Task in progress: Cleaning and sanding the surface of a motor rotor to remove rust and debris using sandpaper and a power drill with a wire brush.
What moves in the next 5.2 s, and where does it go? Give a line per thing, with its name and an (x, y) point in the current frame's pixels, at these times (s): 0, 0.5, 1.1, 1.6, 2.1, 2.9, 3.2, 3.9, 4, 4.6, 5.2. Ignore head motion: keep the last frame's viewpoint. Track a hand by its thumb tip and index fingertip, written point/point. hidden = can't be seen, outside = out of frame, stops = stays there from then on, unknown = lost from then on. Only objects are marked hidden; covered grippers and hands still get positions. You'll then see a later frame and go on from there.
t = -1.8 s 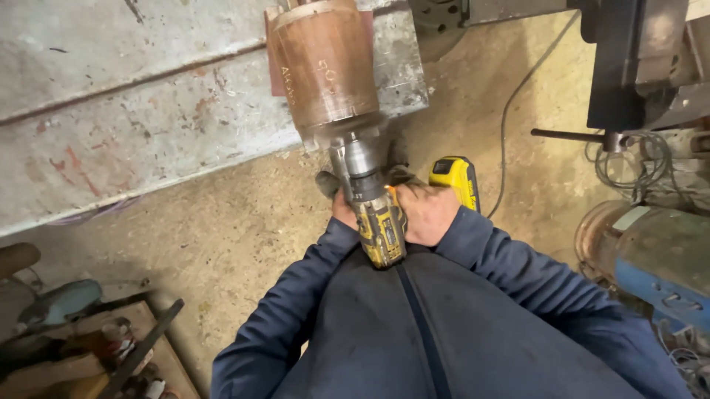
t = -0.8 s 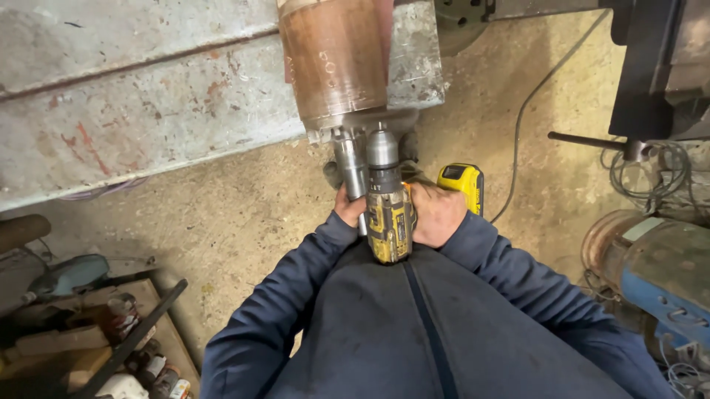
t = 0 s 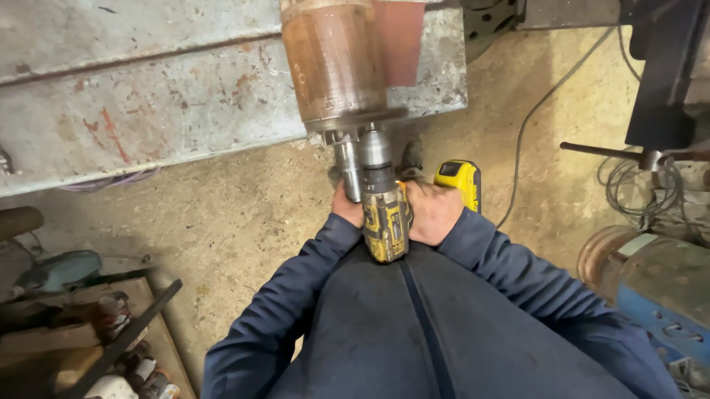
rusty motor rotor with steel shaft: (335, 60) (336, 64) (302, 67) (308, 66) (296, 55) (279, 62) (262, 61) (202, 71) (207, 77) (244, 63) (228, 64)
yellow cordless drill with wire brush: (384, 207) (372, 214) (356, 217) (370, 214) (361, 205) (322, 218) (317, 211) (276, 221) (284, 216) (284, 216) (274, 218)
left hand: (379, 194)/(366, 175) (370, 202)/(366, 177) (349, 205)/(359, 188) (349, 206)/(356, 182) (340, 199)/(346, 175) (329, 197)/(313, 177) (314, 199)/(298, 175) (270, 208)/(250, 185) (278, 215)/(262, 183) (297, 194)/(289, 178) (281, 198)/(273, 177)
right hand: (395, 212)/(402, 185) (387, 218)/(388, 191) (372, 221)/(375, 196) (377, 220)/(380, 192) (371, 207)/(376, 185) (338, 218)/(337, 190) (329, 216)/(329, 188) (285, 226)/(281, 200) (284, 224)/(284, 197) (292, 222)/(295, 196) (277, 222)/(283, 192)

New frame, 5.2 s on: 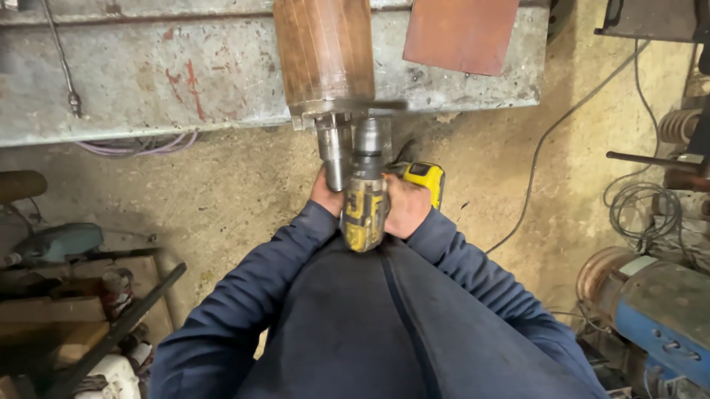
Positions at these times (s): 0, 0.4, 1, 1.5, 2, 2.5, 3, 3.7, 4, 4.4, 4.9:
rusty motor rotor with steel shaft: (324, 47) (321, 41) (303, 40) (294, 39) (278, 30) (258, 33) (240, 31) (224, 40) (215, 38) (215, 23) (246, 36)
yellow cordless drill with wire brush: (365, 198) (357, 196) (341, 198) (355, 192) (335, 195) (303, 197) (300, 193) (304, 188) (298, 184) (256, 193) (350, 177)
left hand: (352, 183)/(346, 162) (345, 185)/(333, 160) (326, 190)/(315, 160) (321, 187)/(313, 161) (311, 184)/(288, 155) (295, 184)/(264, 156) (278, 192)/(253, 160) (265, 197)/(221, 165) (254, 200)/(211, 165) (257, 187)/(226, 153) (144, 137)/(139, 89)
right hand: (368, 203)/(378, 174) (357, 202)/(366, 172) (349, 202)/(354, 172) (352, 200)/(363, 171) (336, 206)/(344, 173) (315, 202)/(319, 174) (309, 202)/(314, 165) (309, 199)/(314, 167) (301, 194)/(312, 162) (264, 197)/(272, 166) (355, 176)/(348, 167)

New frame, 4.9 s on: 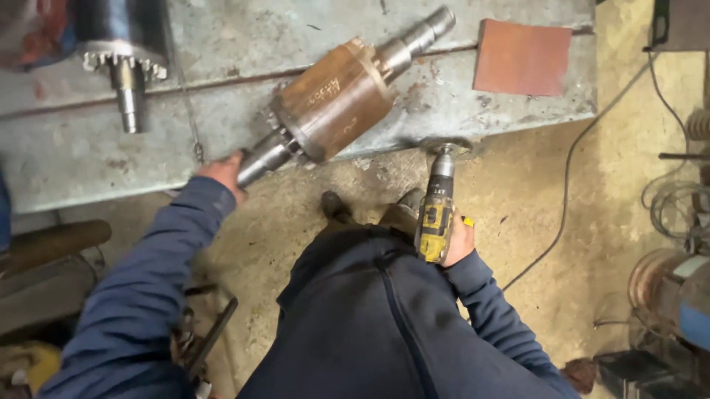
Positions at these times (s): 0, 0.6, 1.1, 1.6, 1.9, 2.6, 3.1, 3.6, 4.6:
rusty motor rotor with steel shaft: (333, 102) (358, 124) (368, 98) (368, 59) (339, 49) (321, 64) (305, 73) (291, 73) (288, 68)
yellow cordless drill with wire brush: (437, 216) (458, 223) (472, 229) (468, 262) (443, 239) (368, 190) (366, 202) (355, 207) (335, 206)
left hand: (247, 193)/(242, 152) (242, 114)/(245, 90) (257, 46)/(264, 44) outside outside (350, 190)/(347, 166) (340, 199)/(341, 188) (330, 200)/(328, 188) (324, 192)/(320, 169)
right hand: (443, 215)/(433, 207) (453, 227)/(453, 210) (467, 231)/(464, 218) (469, 246)/(454, 248) (438, 229)/(433, 226) (364, 194)/(363, 177) (366, 200)/(360, 191) (352, 213)/(353, 192) (339, 211)/(344, 189)

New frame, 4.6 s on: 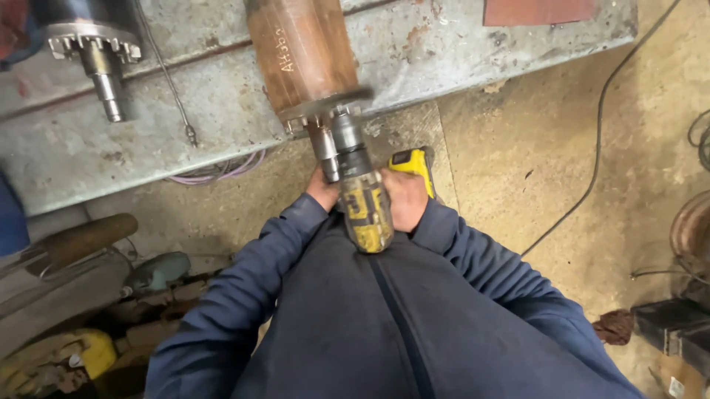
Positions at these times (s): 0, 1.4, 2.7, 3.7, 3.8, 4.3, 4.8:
rusty motor rotor with steel shaft: (302, 53) (281, 50) (273, 45) (252, 46) (251, 44) (255, 44) (292, 37)
yellow cordless drill with wire brush: (363, 195) (371, 169) (326, 188) (318, 187) (318, 186) (326, 181) (364, 174)
left hand: (353, 179)/(347, 156) (334, 182)/(309, 159) (323, 177)/(314, 155) (306, 180)/(298, 158) (302, 178)/(296, 156) (303, 178)/(297, 159) (344, 173)/(309, 148)
right hand: (368, 200)/(370, 177) (369, 187)/(372, 157) (328, 196)/(335, 171) (323, 192)/(324, 171) (322, 193)/(324, 171) (328, 189)/(331, 169) (357, 184)/(358, 165)

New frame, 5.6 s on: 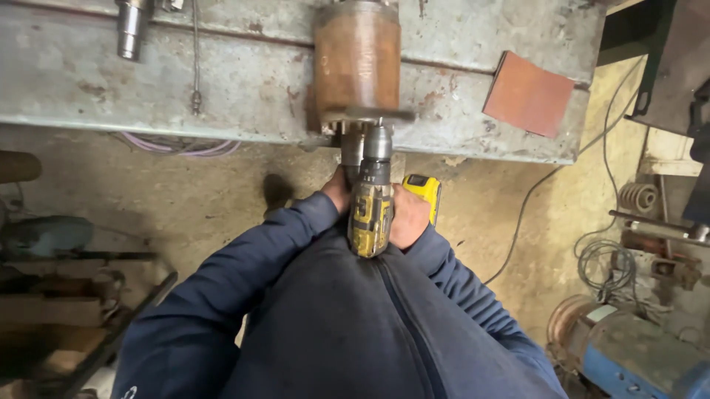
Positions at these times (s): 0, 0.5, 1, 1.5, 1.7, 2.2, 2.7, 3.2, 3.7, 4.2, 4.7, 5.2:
rusty motor rotor with steel shaft: (357, 62) (361, 66) (363, 58) (367, 60) (372, 60) (369, 61) (360, 64) (372, 84) (365, 87) (372, 89) (375, 84) (386, 64)
yellow cordless drill with wire brush: (372, 203) (373, 205) (384, 200) (385, 201) (380, 204) (381, 206) (387, 208) (484, 163) (415, 157) (437, 147) (449, 162) outside
left hand: (368, 184)/(357, 164) (375, 184)/(374, 172) (368, 189)/(367, 158) (374, 189)/(371, 166) (369, 185)/(374, 168) (375, 188)/(380, 181) (363, 183)/(366, 184) (373, 201)/(371, 188) (390, 217)/(394, 198) (390, 214)/(385, 192) (390, 205)/(387, 189) (402, 188)/(395, 176)
right hand: (372, 206)/(379, 190) (373, 208)/(379, 191) (382, 200)/(387, 185) (385, 203)/(392, 186) (379, 211)/(383, 189) (385, 211)/(388, 186) (391, 215)/(394, 187) (476, 174)/(481, 153) (419, 170)/(432, 151) (441, 159)/(453, 138) (447, 183)/(468, 156) (535, 14)/outside

